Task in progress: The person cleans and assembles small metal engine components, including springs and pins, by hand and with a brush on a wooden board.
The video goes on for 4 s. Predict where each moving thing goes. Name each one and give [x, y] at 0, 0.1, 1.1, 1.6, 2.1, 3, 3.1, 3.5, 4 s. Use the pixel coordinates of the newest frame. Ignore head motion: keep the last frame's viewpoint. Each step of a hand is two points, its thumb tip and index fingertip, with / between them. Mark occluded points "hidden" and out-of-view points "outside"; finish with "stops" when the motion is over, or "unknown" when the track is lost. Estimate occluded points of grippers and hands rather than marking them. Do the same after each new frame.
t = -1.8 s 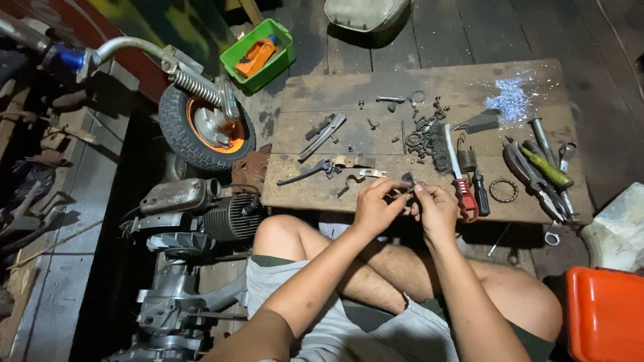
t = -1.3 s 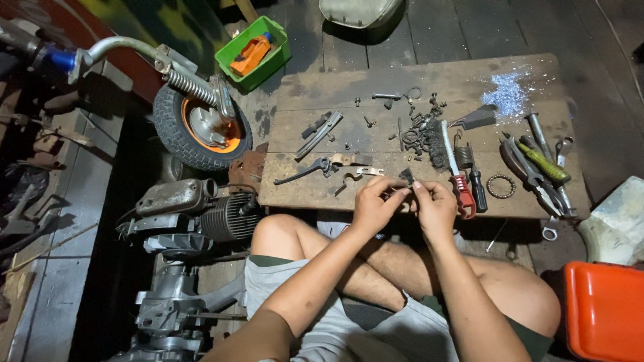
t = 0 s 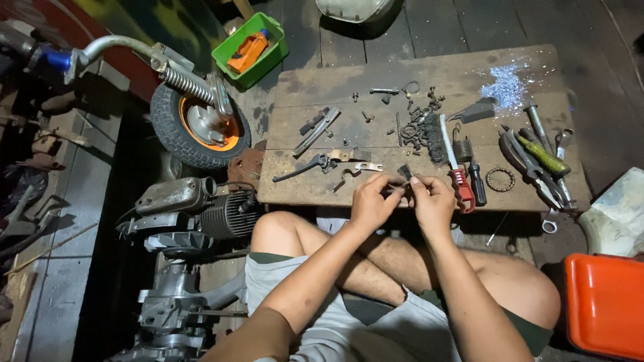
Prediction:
left hand: [404, 190]/[402, 180] [406, 190]/[401, 177] [402, 190]/[400, 184] [398, 189]/[396, 185] [399, 191]/[395, 185] [392, 186]/[390, 196] [393, 181]/[392, 196] [392, 185]/[393, 191] [389, 178]/[390, 184]
right hand: [416, 179]/[415, 179] [417, 179]/[417, 179] [413, 181]/[413, 179] [410, 183]/[412, 180] [409, 183]/[411, 180] [404, 184]/[408, 185] stops

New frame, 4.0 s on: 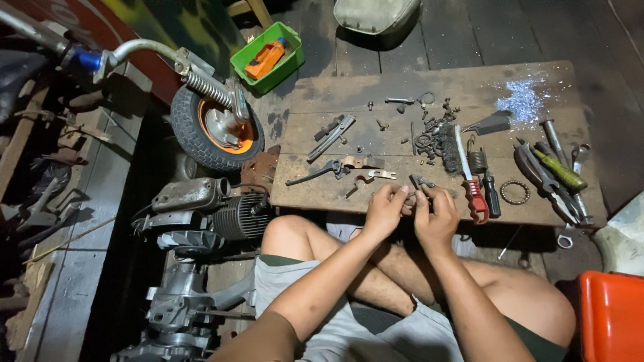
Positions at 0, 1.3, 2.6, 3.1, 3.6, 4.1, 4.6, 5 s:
flat dark metal bracket: [416, 185] [417, 184] [412, 186] [410, 188] [408, 189] [402, 190] [413, 190] [429, 183]
left hand: [404, 185]/[404, 192] [409, 200]/[410, 190] [409, 202]/[409, 196] [407, 200]/[405, 196] [406, 202]/[402, 198] [400, 197]/[397, 197] [401, 200]/[399, 197] [390, 216]/[393, 198]
right hand: [418, 191]/[422, 192] [424, 189]/[428, 191] [419, 192]/[421, 190] [418, 192]/[420, 190] [415, 194]/[417, 193] [409, 195]/[412, 192] [414, 204]/[414, 198] [424, 192]/[428, 186]

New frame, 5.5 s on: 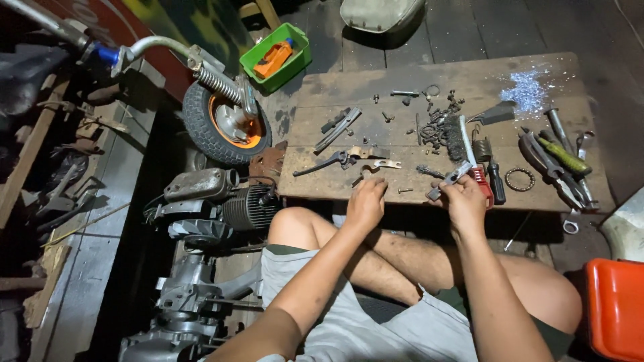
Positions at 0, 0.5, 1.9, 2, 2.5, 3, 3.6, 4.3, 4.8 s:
flat dark metal bracket: [449, 180] [453, 178] [435, 178] [434, 177] [421, 180] [428, 181] stops
left hand: [381, 194]/[387, 185] [379, 193]/[385, 181] [412, 197]/[412, 192] [411, 200]/[412, 192] [407, 196]/[409, 187] [410, 193]/[410, 190] [413, 197]/[407, 197] [413, 191]/[408, 186] [412, 194]/[404, 187]
right hand: [441, 183]/[446, 178] [446, 185]/[456, 179] [426, 183]/[433, 179] [426, 184]/[432, 179] [415, 187]/[419, 180] [424, 181]/[427, 183] [418, 183]/[423, 186] [422, 179]/[426, 175] [422, 181]/[427, 178]

